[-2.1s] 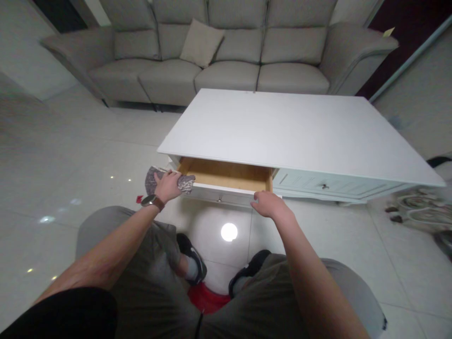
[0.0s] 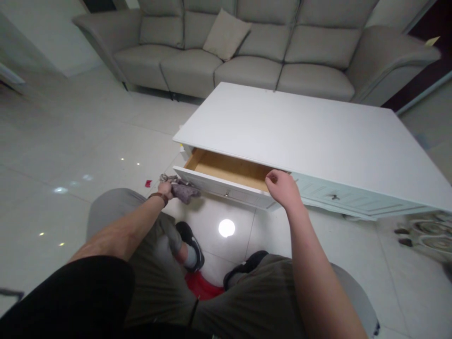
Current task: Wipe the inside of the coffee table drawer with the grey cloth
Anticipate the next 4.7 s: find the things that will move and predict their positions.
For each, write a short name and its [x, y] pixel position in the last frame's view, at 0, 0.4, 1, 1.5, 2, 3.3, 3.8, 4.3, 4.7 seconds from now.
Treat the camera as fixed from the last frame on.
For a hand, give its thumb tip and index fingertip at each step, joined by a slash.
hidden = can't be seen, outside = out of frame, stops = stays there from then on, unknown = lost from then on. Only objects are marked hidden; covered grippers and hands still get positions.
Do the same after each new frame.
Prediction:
grey patterned cloth: [182, 191] [174, 168] [220, 185] [186, 173] [227, 186] [230, 186] [231, 184] [242, 187] [238, 192]
left hand: [176, 177]/[178, 177] [180, 168]/[176, 158] [237, 195]/[246, 181] [201, 180]/[204, 175] [244, 194]/[247, 186] [244, 194]/[251, 188] [234, 181]/[239, 178] [232, 177]/[240, 179] [224, 180]/[237, 180]
right hand: [268, 179]/[265, 179] [268, 182]/[264, 182] [260, 185]/[259, 185] [261, 192]/[261, 189] [259, 195]/[259, 192] [258, 198]/[259, 188] [248, 189]/[257, 166] [253, 179]/[254, 175] [259, 180]/[253, 170]

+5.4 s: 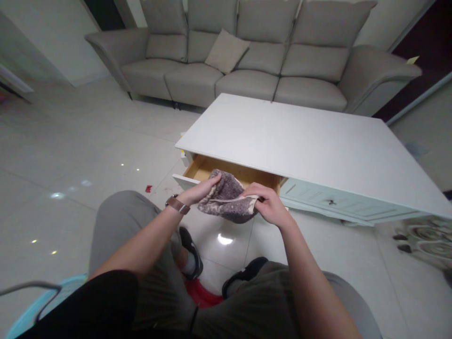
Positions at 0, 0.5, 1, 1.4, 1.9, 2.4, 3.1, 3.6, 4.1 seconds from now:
grey patterned cloth: [228, 200] [239, 212] [237, 205] [237, 213] [234, 210] [233, 203] [233, 202] [244, 176] hidden
left hand: [225, 174]/[231, 183] [240, 202]/[246, 197] [239, 187]/[242, 187] [243, 192]/[246, 196] [241, 191]/[243, 195] [241, 188]/[244, 192] [215, 177]/[226, 174] [239, 175]/[238, 166] unknown
right hand: [251, 199]/[239, 199] [250, 194]/[244, 191] [246, 196]/[242, 194] [242, 196]/[242, 194] [240, 196]/[239, 192] [244, 190]/[246, 195] [243, 202]/[239, 190] [257, 182]/[262, 175] [267, 176]/[272, 175]

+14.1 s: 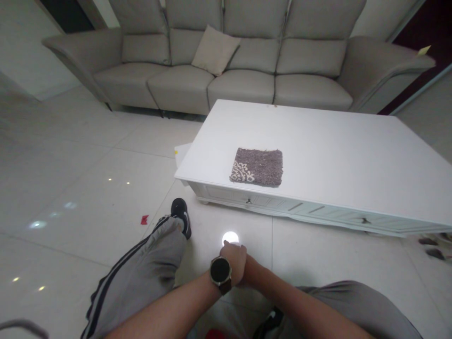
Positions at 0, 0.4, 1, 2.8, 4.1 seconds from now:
white-fronted wooden drawer: [249, 199] [249, 199] [248, 200] [251, 209] [251, 214]
right hand: [224, 254]/[219, 253] [232, 262]/[224, 254] [248, 218]/[247, 202] [240, 234]/[240, 233] [242, 233]/[243, 232]

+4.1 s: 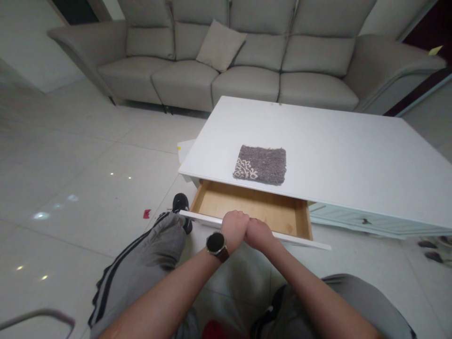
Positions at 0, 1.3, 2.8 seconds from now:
white-fronted wooden drawer: [253, 210] [252, 212] [237, 231]
left hand: [242, 221]/[242, 227] [243, 226]/[242, 231] [243, 254]/[246, 258]
right hand: [244, 229]/[244, 229] [245, 233]/[247, 234] [251, 212]/[250, 192]

